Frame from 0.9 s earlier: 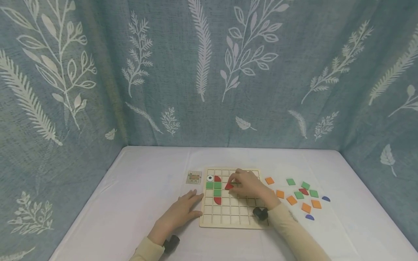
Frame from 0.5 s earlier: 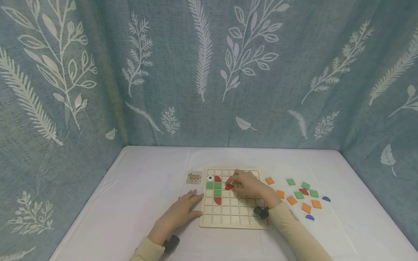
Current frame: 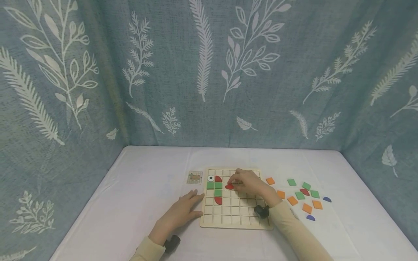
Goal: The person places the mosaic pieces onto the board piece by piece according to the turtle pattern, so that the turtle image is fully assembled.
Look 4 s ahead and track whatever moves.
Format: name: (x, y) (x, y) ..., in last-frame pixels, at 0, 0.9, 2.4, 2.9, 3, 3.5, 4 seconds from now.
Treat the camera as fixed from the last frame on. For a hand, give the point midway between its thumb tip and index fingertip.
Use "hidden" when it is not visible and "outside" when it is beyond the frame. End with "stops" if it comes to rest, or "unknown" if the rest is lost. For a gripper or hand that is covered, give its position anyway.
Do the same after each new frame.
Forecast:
right hand: (221, 184) (220, 185) (218, 184) (220, 184) (220, 184) (228, 183) (242, 180)

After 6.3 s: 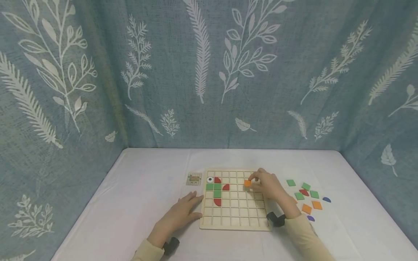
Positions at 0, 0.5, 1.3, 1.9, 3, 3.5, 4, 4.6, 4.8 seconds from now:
orange square tile: (248, 183) (234, 188) (226, 194) stops
right hand: (239, 181) (227, 185) (218, 192) (218, 193) (232, 191) (240, 192) (251, 191) (263, 193) (264, 193)

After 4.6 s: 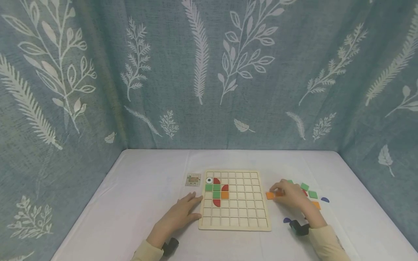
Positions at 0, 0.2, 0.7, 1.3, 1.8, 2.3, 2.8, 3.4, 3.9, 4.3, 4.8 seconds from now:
orange square tile: (270, 196) (270, 196) (271, 194) (261, 191) (246, 191) (232, 196) (226, 202) stops
right hand: (262, 193) (263, 193) (262, 192) (253, 189) (239, 190) (226, 193) (219, 199) (218, 201) (219, 200) (226, 197) (239, 191)

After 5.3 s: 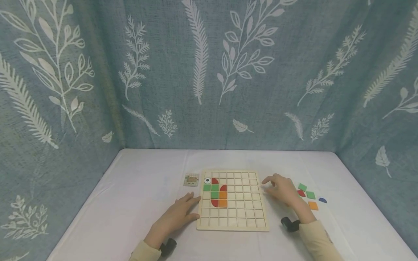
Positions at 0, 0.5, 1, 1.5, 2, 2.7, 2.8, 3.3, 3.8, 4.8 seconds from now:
green square tile: (288, 183) (288, 183) (288, 183) (287, 182) (271, 182) (247, 184) (245, 185) (236, 187) (232, 187) (231, 188)
right hand: (254, 184) (270, 182) (279, 182) (278, 182) (263, 179) (240, 182) (237, 183) (228, 184) stops

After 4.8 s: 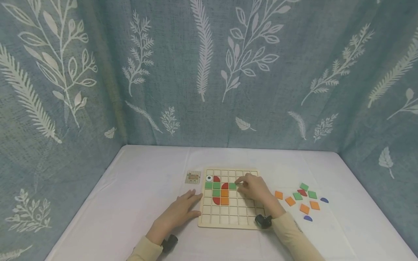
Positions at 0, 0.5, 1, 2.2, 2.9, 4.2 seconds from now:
orange square tile: (279, 195) (279, 195) hidden (279, 195) (273, 192) (240, 191)
right hand: (227, 185) (232, 185) (245, 185) (271, 193) (265, 189) (232, 189)

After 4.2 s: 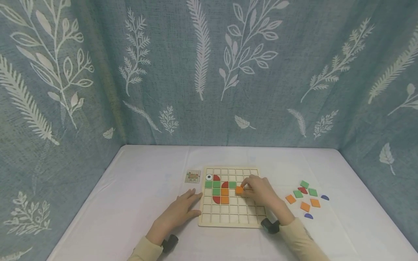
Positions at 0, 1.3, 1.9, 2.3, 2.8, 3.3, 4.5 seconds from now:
right hand: (232, 188) (229, 190) (241, 190) (254, 189) (269, 190) (282, 192) (282, 191)

